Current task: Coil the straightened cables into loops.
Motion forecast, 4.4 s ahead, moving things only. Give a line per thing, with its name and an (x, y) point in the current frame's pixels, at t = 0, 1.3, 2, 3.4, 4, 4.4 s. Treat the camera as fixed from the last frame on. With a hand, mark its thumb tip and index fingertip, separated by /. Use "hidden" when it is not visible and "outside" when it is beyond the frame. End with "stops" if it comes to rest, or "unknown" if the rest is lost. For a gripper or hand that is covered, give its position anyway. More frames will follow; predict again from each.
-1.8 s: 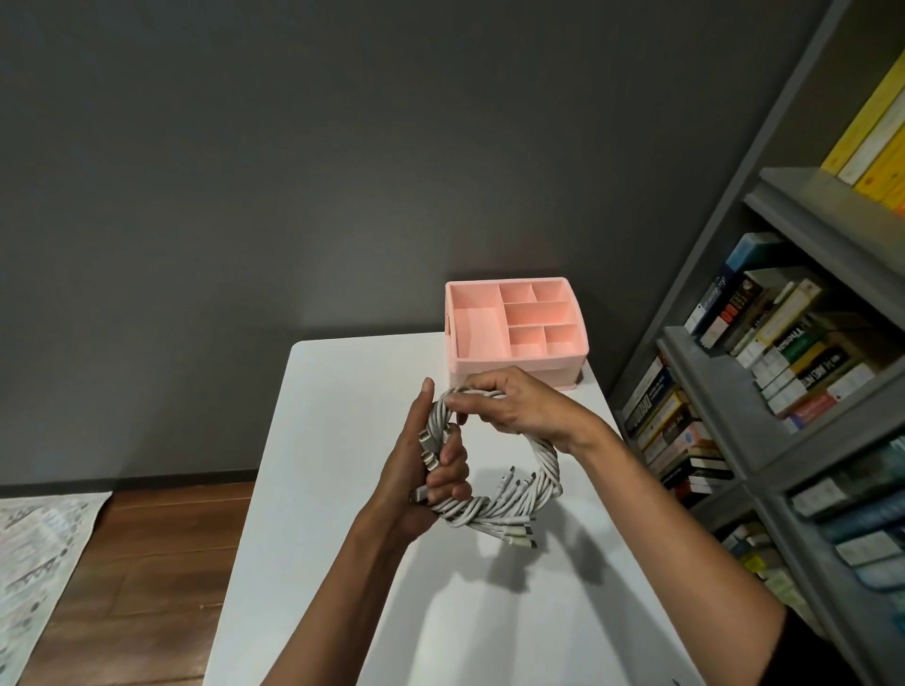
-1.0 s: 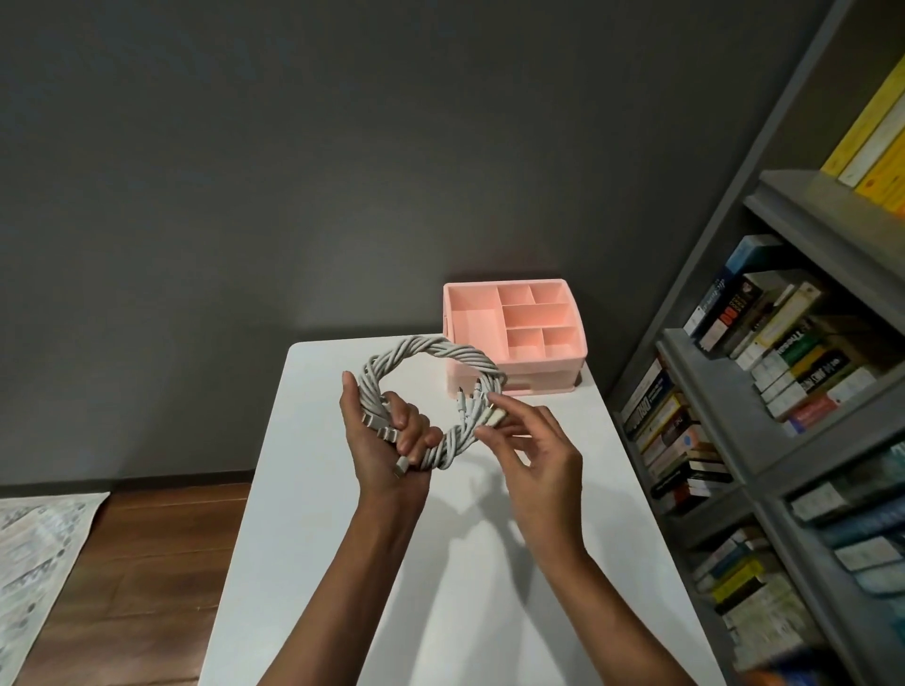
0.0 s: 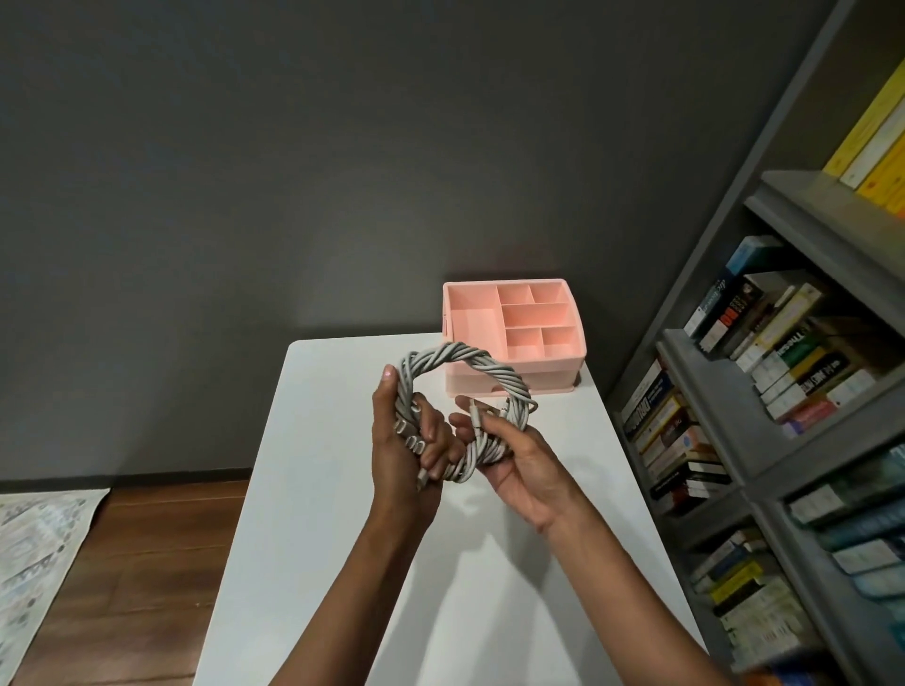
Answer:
bundle of white cables: (464, 410) (460, 417) (443, 430) (484, 413) (485, 407) (512, 382)
left hand: (395, 366)/(426, 442) (411, 381)/(465, 373) (393, 400)/(430, 388) (432, 426)/(466, 400) (413, 413)/(454, 403) (441, 434)/(467, 401)
right hand: (473, 413)/(457, 402) (496, 395)/(497, 426) (493, 379)/(475, 433) (547, 375)/(518, 422) (550, 372)/(516, 417) (584, 356)/(547, 400)

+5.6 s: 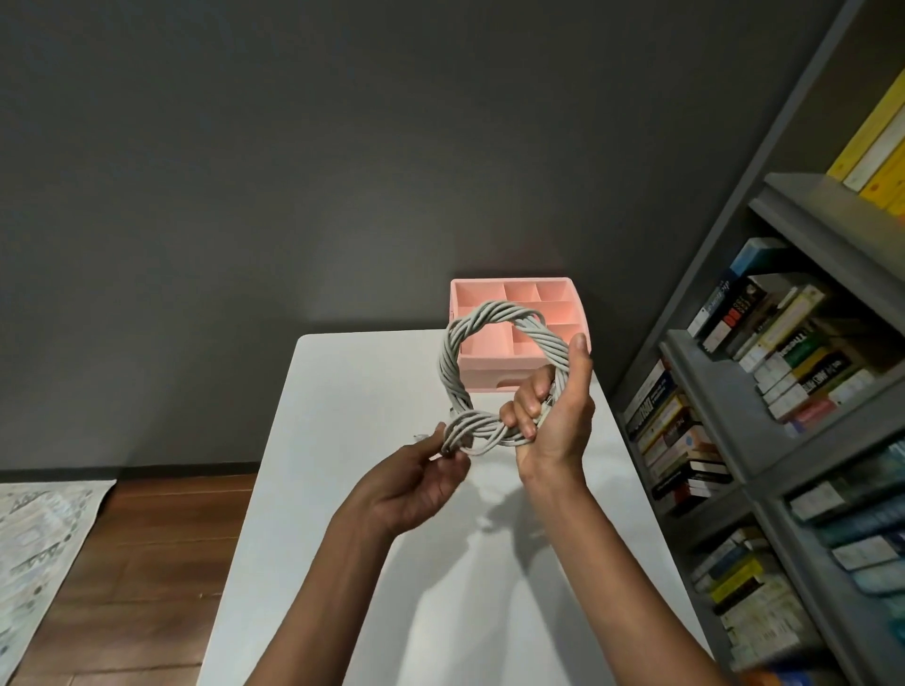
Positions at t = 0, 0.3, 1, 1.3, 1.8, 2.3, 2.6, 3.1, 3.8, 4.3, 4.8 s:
bundle of white cables: (503, 376) (495, 379) (492, 387) (503, 382) (490, 379) (477, 396) (478, 405) (482, 403) (468, 429) (452, 422) (425, 410)
left hand: (453, 432)/(463, 435) (443, 423)/(447, 411) (456, 416)/(472, 404) (431, 362)/(483, 396) (472, 367)/(495, 385) (454, 357)/(462, 418) (400, 366)/(473, 406) (425, 365)/(444, 419) (443, 382)/(474, 423) (412, 391)/(430, 420) (406, 384)/(409, 418)
right hand: (574, 335)/(544, 397) (563, 341)/(542, 406) (555, 345)/(539, 410) (562, 345)/(542, 400) (545, 336)/(537, 379) (524, 347)/(528, 396) (533, 353)/(521, 396) (503, 344)/(502, 380) (480, 364)/(457, 422) (532, 371)/(478, 407) (475, 405)/(473, 415)

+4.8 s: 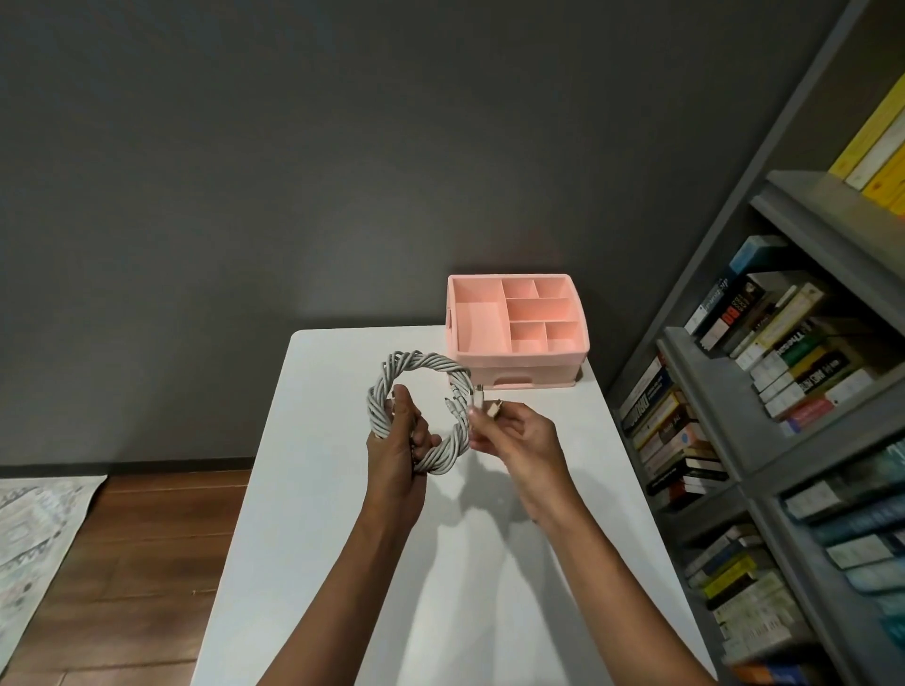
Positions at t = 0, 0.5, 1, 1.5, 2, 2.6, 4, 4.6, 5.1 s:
bundle of white cables: (423, 412) (428, 402) (448, 400) (447, 406) (446, 410) (446, 418) (467, 436) (453, 446) (453, 441)
left hand: (404, 385)/(406, 420) (395, 379)/(419, 411) (436, 382)/(431, 417) (467, 399)/(436, 416) (448, 393)/(419, 421) (441, 392)/(432, 418) (414, 380)/(479, 421) (461, 462)/(449, 456) (427, 480)/(438, 435)
right hand: (474, 406)/(472, 416) (463, 413)/(472, 401) (464, 406)/(465, 397) (483, 402)/(487, 381) (470, 405)/(485, 386) (468, 408)/(491, 406) (450, 420)/(450, 435) (458, 433)/(461, 432) (463, 429)/(468, 426)

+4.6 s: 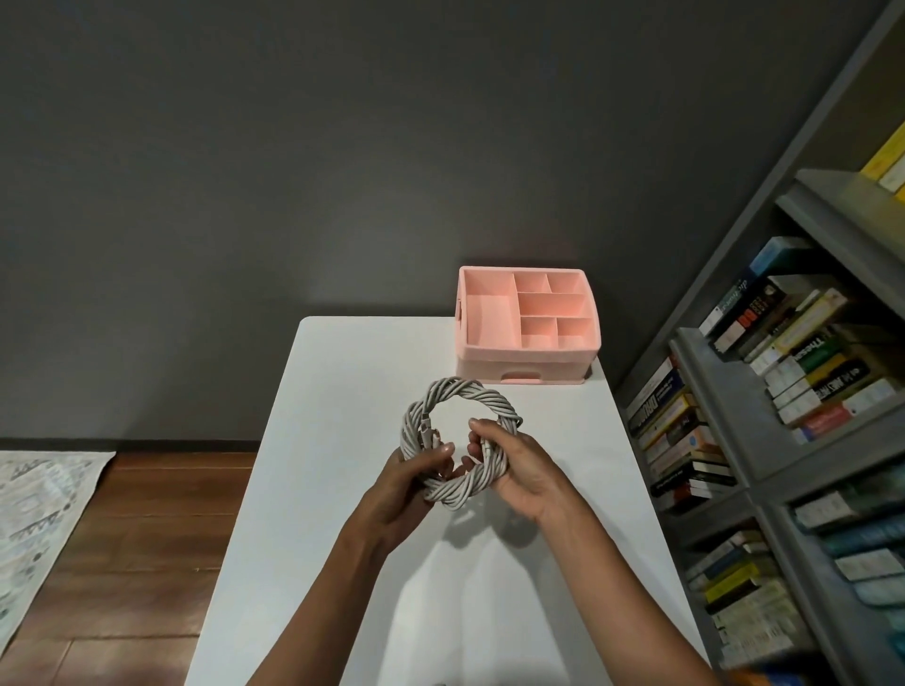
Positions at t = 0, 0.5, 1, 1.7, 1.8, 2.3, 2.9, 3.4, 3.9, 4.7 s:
bundle of white cables: (460, 440) (460, 435) (464, 427) (482, 410) (479, 410) (474, 421) (482, 422) stops
left hand: (467, 456)/(455, 450) (433, 473)/(445, 428) (434, 458)/(440, 423) (454, 431)/(461, 421) (448, 435)/(457, 427) (471, 439)/(471, 439) (473, 425)/(472, 431) (447, 391)/(449, 427) (438, 388)/(459, 443) (432, 408)/(473, 429)
right hand: (465, 427)/(469, 426) (470, 423)/(476, 420) (474, 412)/(481, 411) (487, 403)/(496, 401) (486, 404)/(495, 404) (490, 418)/(490, 428) (493, 423)/(495, 426) (491, 429)/(491, 436) (479, 440)/(478, 457) (479, 422)/(485, 422)

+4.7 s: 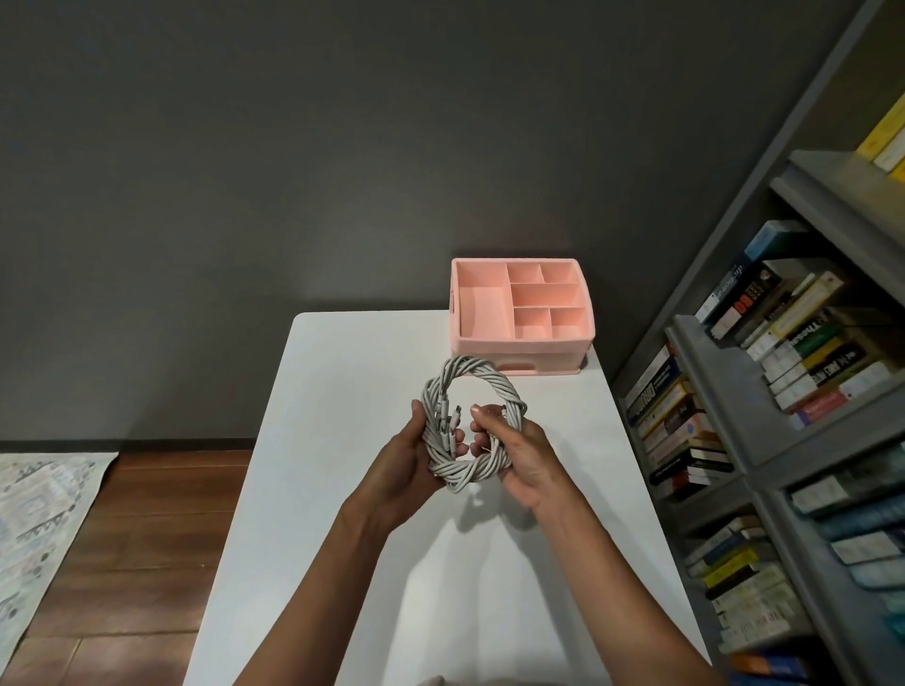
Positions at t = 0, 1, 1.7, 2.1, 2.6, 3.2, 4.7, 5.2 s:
bundle of white cables: (472, 421) (472, 408) (459, 410) (461, 417) (469, 415) (466, 415) (403, 495) (405, 495)
left hand: (423, 402)/(464, 422) (431, 463)/(452, 444) (418, 412)/(443, 408) (420, 386)/(452, 402) (426, 376)/(447, 407) (450, 397)/(458, 412) (383, 482)/(372, 481) (387, 475)/(369, 459)
right hand: (470, 414)/(476, 414) (479, 397)/(494, 405) (455, 407)/(472, 420) (456, 412)/(467, 423) (475, 407)/(484, 412) (472, 405)/(480, 419) (424, 480)/(428, 457) (429, 491)/(421, 444)

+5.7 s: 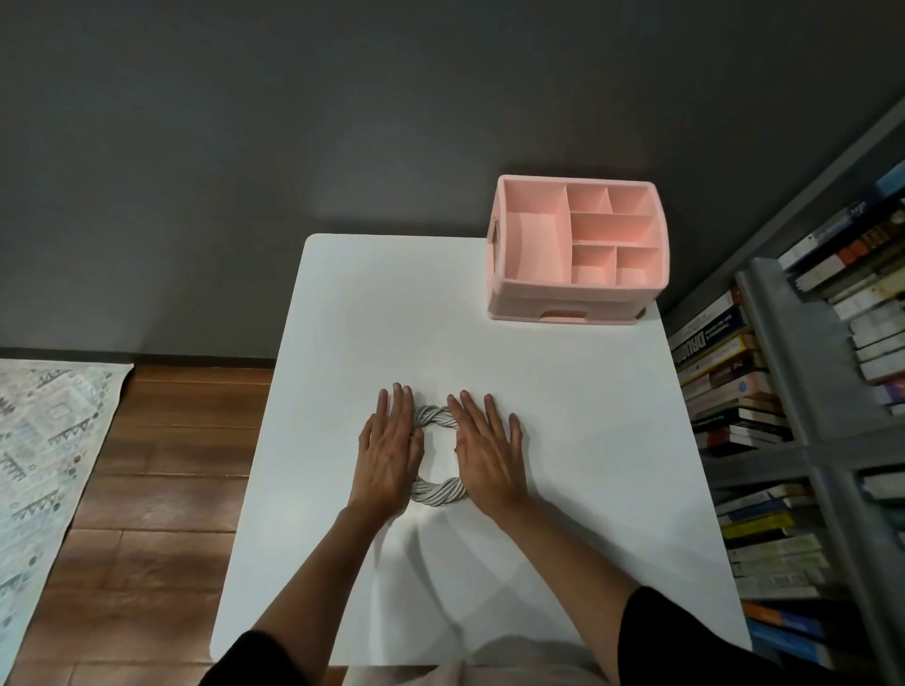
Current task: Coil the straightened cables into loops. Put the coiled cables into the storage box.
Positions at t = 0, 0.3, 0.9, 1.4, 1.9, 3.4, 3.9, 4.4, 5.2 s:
translucent storage box drawer: (571, 304) (571, 304) (571, 304) (571, 304) (571, 304) (577, 305) (581, 308) (592, 333) (595, 348)
left hand: (417, 431)/(406, 391) (414, 428)/(400, 395) (419, 429)/(407, 389) (424, 429)/(413, 391) (416, 433)/(411, 398) (506, 283)/(513, 284) (509, 289)/(520, 284) (519, 284)/(522, 284) (449, 345)/(436, 324)
right hand: (464, 438)/(456, 402) (462, 430)/(457, 398) (459, 433)/(456, 399) (459, 431)/(458, 396) (468, 432)/(462, 399) (567, 297)/(562, 306) (571, 298)/(568, 312) (583, 354)/(575, 359) (535, 407)/(529, 431)

